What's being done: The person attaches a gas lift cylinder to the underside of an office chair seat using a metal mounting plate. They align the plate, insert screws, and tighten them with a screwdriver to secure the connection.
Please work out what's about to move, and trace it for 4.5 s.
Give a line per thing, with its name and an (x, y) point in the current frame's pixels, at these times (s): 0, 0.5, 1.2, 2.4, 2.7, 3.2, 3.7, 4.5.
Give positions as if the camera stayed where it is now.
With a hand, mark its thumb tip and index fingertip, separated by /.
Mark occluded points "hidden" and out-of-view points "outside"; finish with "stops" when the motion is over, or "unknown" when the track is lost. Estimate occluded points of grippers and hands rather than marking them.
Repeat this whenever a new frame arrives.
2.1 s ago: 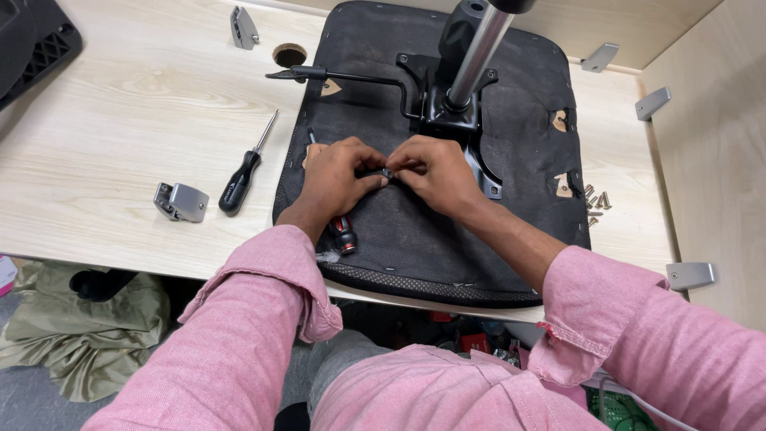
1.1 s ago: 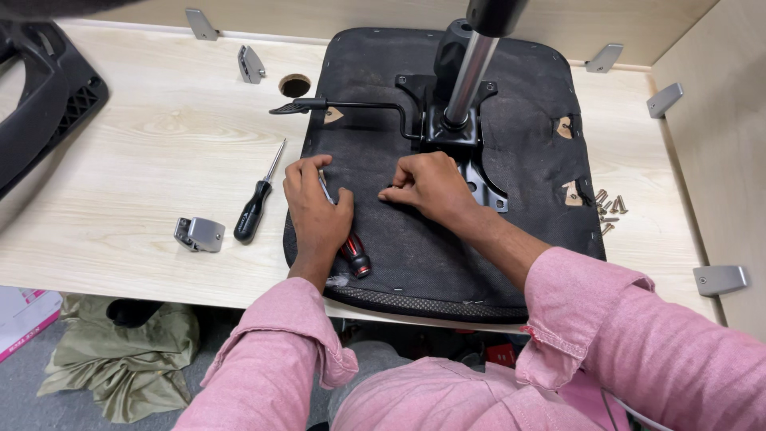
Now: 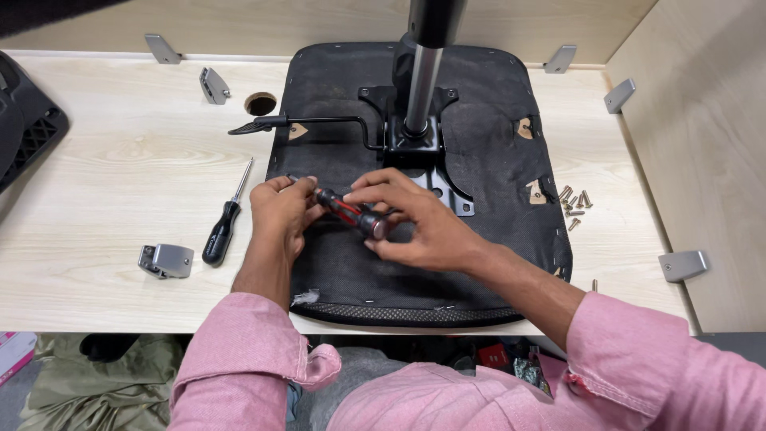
red and black screwdriver: (337, 206) (356, 105) (390, 129) (372, 129) (363, 144) (347, 150) (335, 141) (344, 147)
left hand: (312, 178)/(308, 179) (303, 156)/(314, 145) (373, 200)/(360, 176) (377, 197)/(365, 183) (375, 200)/(367, 187) (377, 201)/(367, 182) (379, 205)/(354, 175) (378, 205)/(360, 180)
right hand: (375, 246)/(347, 203) (392, 115)/(397, 72) (406, 99)/(414, 75) (370, 98)/(378, 50) (350, 130)/(349, 87) (328, 142)/(305, 96) (335, 97)/(303, 62) (323, 116)/(324, 93)

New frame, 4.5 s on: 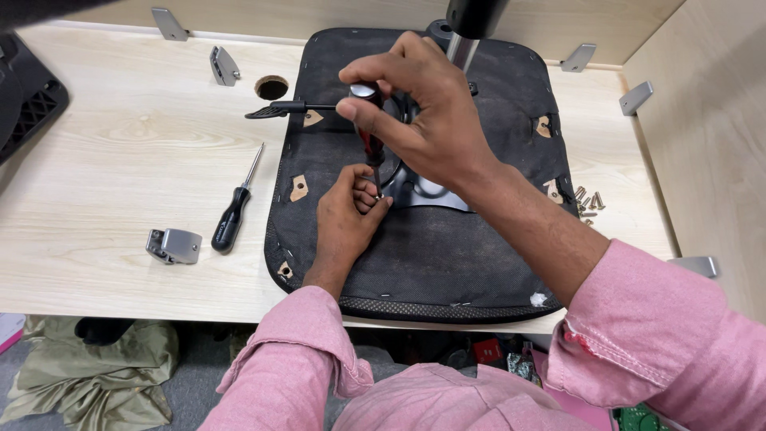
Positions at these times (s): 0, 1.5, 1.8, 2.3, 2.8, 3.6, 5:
left hand: (389, 202)/(372, 175) (385, 195)/(374, 189) (390, 199)/(379, 191) (388, 200)/(386, 189) (390, 202)/(381, 182) stops
right hand: (349, 109)/(350, 84) (352, 156)/(328, 80) (366, 118)/(358, 77) (376, 125)/(346, 93) (367, 131)/(338, 97) (356, 113)/(359, 83) (359, 125)/(344, 84)

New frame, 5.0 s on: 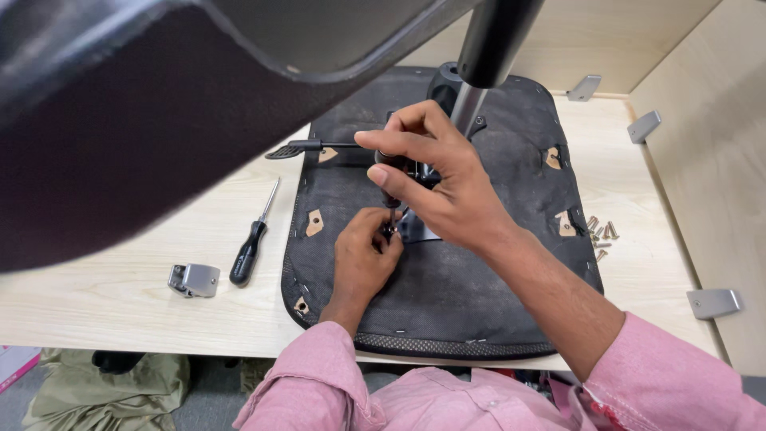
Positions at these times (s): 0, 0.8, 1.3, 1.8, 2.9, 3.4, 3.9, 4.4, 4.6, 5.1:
left hand: (399, 235)/(394, 216) (400, 238)/(383, 210) (400, 231)/(377, 228) (396, 237)/(380, 232) (392, 240)/(381, 234) (391, 248)/(383, 229) (386, 234)/(379, 225) (389, 234)/(383, 225) (398, 239)/(386, 227) (398, 236)/(386, 227)
right hand: (372, 175)/(358, 139) (384, 170)/(367, 144) (371, 178)/(363, 152) (372, 178)/(364, 150) (385, 187)/(384, 155) (380, 180)/(405, 157) (398, 164)/(394, 145) (393, 170)/(394, 142) (414, 163)/(399, 141) (389, 172)/(388, 147)

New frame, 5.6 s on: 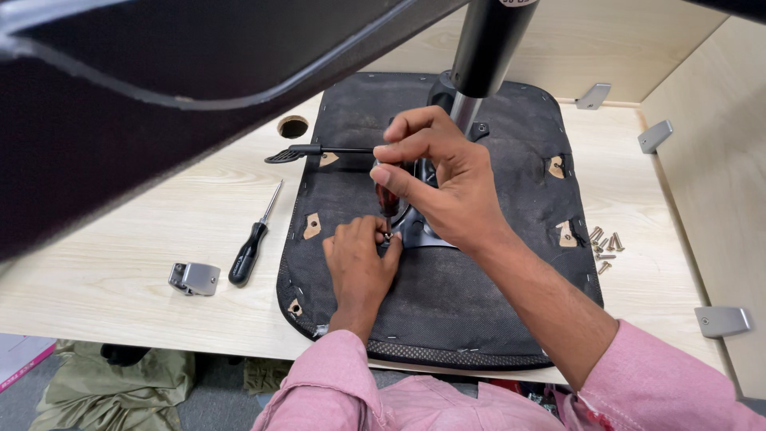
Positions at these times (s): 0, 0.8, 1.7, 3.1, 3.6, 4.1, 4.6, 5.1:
right hand: (378, 175)/(379, 159) (418, 164)/(384, 150) (379, 188)/(366, 163) (386, 179)/(377, 164) (395, 173)/(391, 153) (400, 167)/(384, 149) (400, 169)/(386, 155) (415, 152)/(402, 145)

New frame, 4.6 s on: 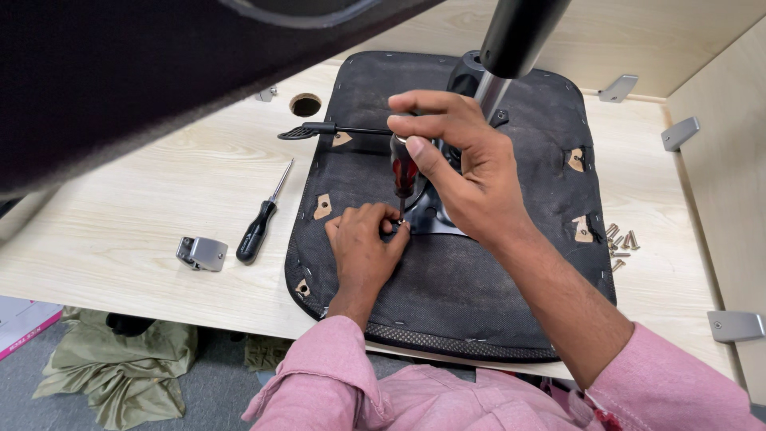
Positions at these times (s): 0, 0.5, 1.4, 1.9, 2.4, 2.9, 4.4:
right hand: (415, 152)/(401, 137) (432, 134)/(419, 127) (389, 148)/(395, 136) (398, 151)/(406, 137) (409, 150)/(399, 121) (416, 134)/(409, 109) (405, 155)/(409, 139)

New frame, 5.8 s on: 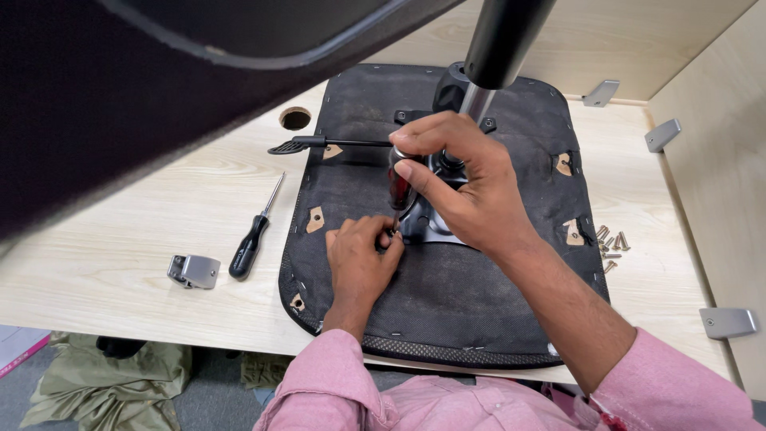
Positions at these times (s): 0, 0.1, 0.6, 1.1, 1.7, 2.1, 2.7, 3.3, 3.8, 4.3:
right hand: (400, 167)/(401, 154) (401, 165)/(413, 154) (454, 200)/(390, 145) (400, 182)/(391, 138) (391, 182)/(388, 156) (395, 181)/(394, 157) (393, 178)/(387, 152) (395, 180)/(396, 154) (381, 186)/(378, 167) (384, 182)/(385, 166)

